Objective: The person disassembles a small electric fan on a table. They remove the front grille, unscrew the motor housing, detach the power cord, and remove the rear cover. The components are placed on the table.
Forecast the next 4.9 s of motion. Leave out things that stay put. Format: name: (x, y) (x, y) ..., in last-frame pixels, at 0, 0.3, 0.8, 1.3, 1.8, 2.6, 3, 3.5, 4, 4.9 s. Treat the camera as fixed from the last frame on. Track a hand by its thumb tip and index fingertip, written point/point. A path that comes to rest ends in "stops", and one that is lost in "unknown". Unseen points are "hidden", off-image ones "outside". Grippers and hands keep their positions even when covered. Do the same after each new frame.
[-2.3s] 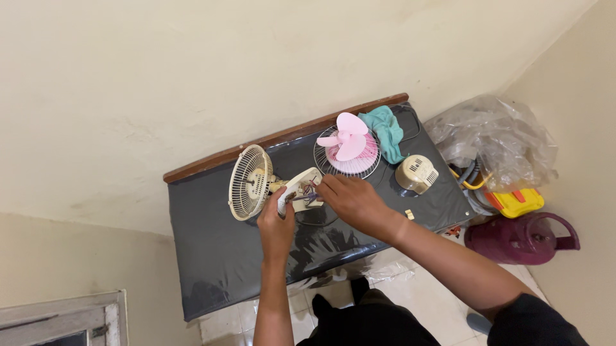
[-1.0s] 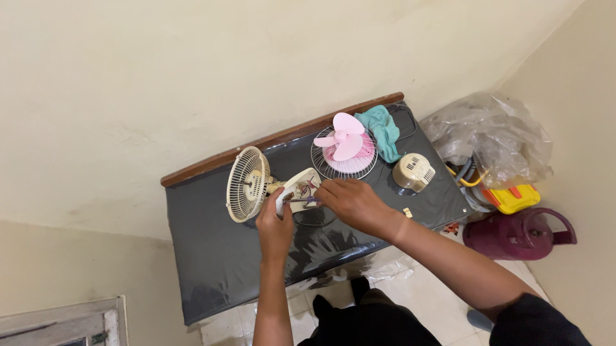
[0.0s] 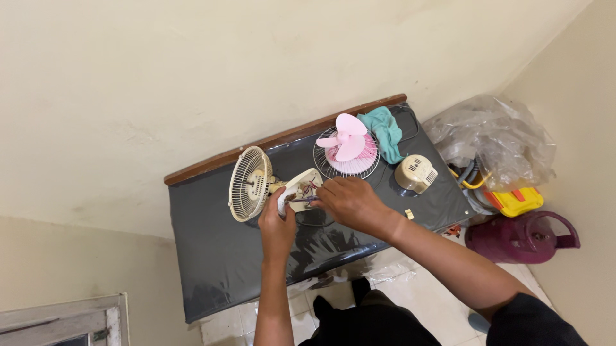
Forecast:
cream fan body with rear grille: (269, 187) (270, 187) (271, 187) (269, 187) (268, 189) (267, 190) (270, 190) (274, 189) (275, 187) (282, 183)
blue-handled screwdriver: (311, 199) (312, 198) (312, 199) (312, 198) (310, 197) (309, 198) (315, 199) (318, 201) (341, 199) (379, 190)
right hand: (315, 205)/(321, 197) (326, 201)/(321, 192) (320, 206)/(313, 189) (318, 205)/(323, 197) (322, 201)/(319, 192) (316, 203)/(317, 195) (321, 207)/(325, 197) (326, 206)/(331, 205) (361, 210)/(351, 201) (392, 212)/(385, 199)

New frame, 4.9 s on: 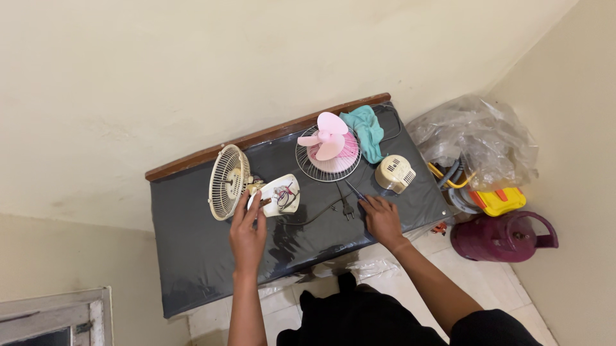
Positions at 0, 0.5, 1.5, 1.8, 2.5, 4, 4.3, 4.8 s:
round pink fan base: (336, 156) (336, 156) (334, 156) (332, 152) (343, 155) (326, 195) (308, 202) (287, 204)
pink fan blade: (324, 136) (324, 136) (321, 133) (320, 129) (309, 128) (312, 141) stops
left hand: (261, 210)/(259, 192) (260, 208)/(256, 189) (266, 210)/(255, 188) (266, 209)/(255, 187) (267, 209)/(256, 186) (265, 206)/(247, 182) (264, 207)/(249, 184) (280, 213)/(247, 184)
right hand: (368, 215)/(361, 201) (368, 217)/(363, 204) (347, 169)/(347, 169) (343, 160)/(345, 166) (357, 152)/(367, 147) (344, 175)/(342, 171) (324, 176)/(320, 176) (297, 174)/(296, 180)

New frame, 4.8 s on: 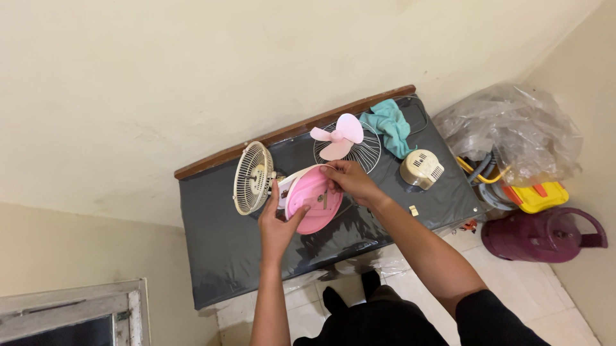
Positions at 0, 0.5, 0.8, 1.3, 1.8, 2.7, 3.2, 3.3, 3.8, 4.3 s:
cream fan body with rear grille: (268, 181) (263, 180) (263, 179) (260, 177) (257, 179) (255, 177) stops
round pink fan base: (314, 199) (305, 196) (304, 196) (301, 193) (300, 196) (297, 195) stops
left hand: (307, 208)/(275, 179) (296, 200)/(280, 183) (294, 198)/(281, 184) (292, 196)/(276, 183) (291, 201)/(278, 192) (286, 200)/(275, 194) (285, 202)/(273, 195) stops
right hand: (323, 169)/(322, 175) (311, 165)/(308, 167) (323, 167)/(328, 149) (318, 187)/(314, 173) (317, 185)/(311, 175) (318, 191)/(313, 179) (316, 194)/(311, 181) (316, 194)/(311, 181) (319, 193)/(315, 187) (318, 197)/(315, 187)

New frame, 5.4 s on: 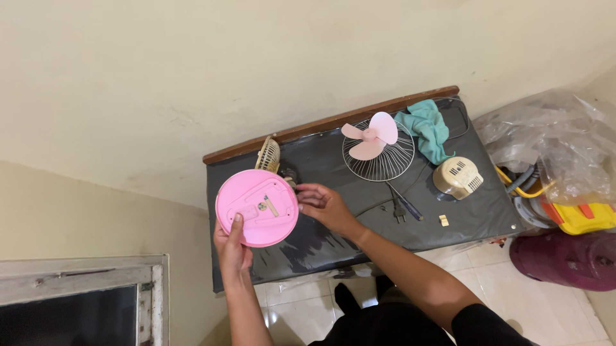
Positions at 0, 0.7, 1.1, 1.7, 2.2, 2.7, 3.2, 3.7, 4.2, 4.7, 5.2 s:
cream fan body with rear grille: (269, 162) (266, 168) (268, 168) (268, 169) (268, 166) (272, 167) (271, 169) (275, 171) (268, 175) (267, 174) (267, 168)
round pink fan base: (257, 208) (242, 215) (246, 215) (245, 216) (246, 212) (247, 213) (243, 215) (252, 217) (281, 220) (289, 212) (273, 215)
left hand: (239, 215)/(233, 201) (224, 224)/(222, 209) (227, 223)/(223, 209) (225, 224)/(223, 212) (226, 219)/(222, 206) (227, 221)/(220, 205) (224, 223)/(219, 210) (234, 224)/(225, 211) (265, 228)/(257, 215) (285, 223)/(270, 208) (267, 224)/(255, 211)
right hand: (301, 208)/(298, 188) (288, 228)/(282, 211) (296, 205)/(286, 198) (291, 203)/(288, 199) (302, 186)/(299, 187) (298, 198)/(289, 195) (295, 198)/(289, 196) (288, 212)/(282, 197) (316, 214)/(310, 203) (319, 203)/(314, 193) (306, 206)/(299, 193)

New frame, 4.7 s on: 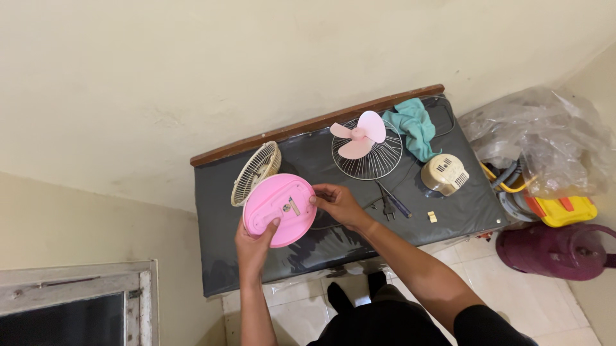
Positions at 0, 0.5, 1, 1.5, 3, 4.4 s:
round pink fan base: (280, 210) (265, 213) (262, 212) (268, 208) (289, 195) (293, 193)
left hand: (276, 221)/(261, 206) (258, 222)/(246, 210) (256, 220)/(245, 210) (260, 216)/(250, 207) (281, 205)/(273, 195) (284, 203)/(278, 194)
right hand: (310, 200)/(306, 191) (297, 203)/(290, 190) (289, 200)/(286, 195) (295, 197)/(294, 192) (384, 220)/(385, 212) (346, 208)/(344, 199)

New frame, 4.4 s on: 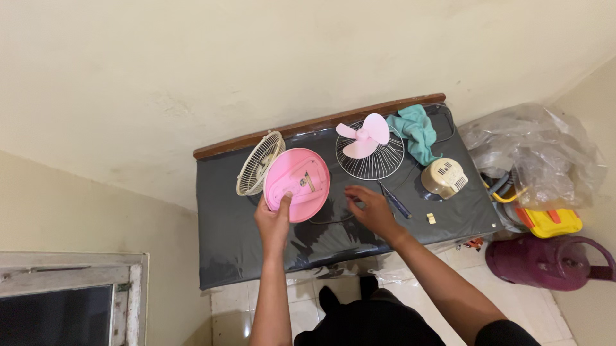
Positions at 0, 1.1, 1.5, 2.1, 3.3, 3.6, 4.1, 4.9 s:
blue-handled screwdriver: (396, 201) (396, 201) (396, 201) (396, 201) (396, 201) (388, 194) (390, 194) (303, 194)
right hand: (348, 201)/(346, 193) (284, 200)/(277, 194) (284, 197)/(277, 193) (280, 194)/(278, 194) (354, 210)/(346, 195) (389, 209)/(387, 197) (393, 202)/(393, 194) (311, 203)/(306, 193)

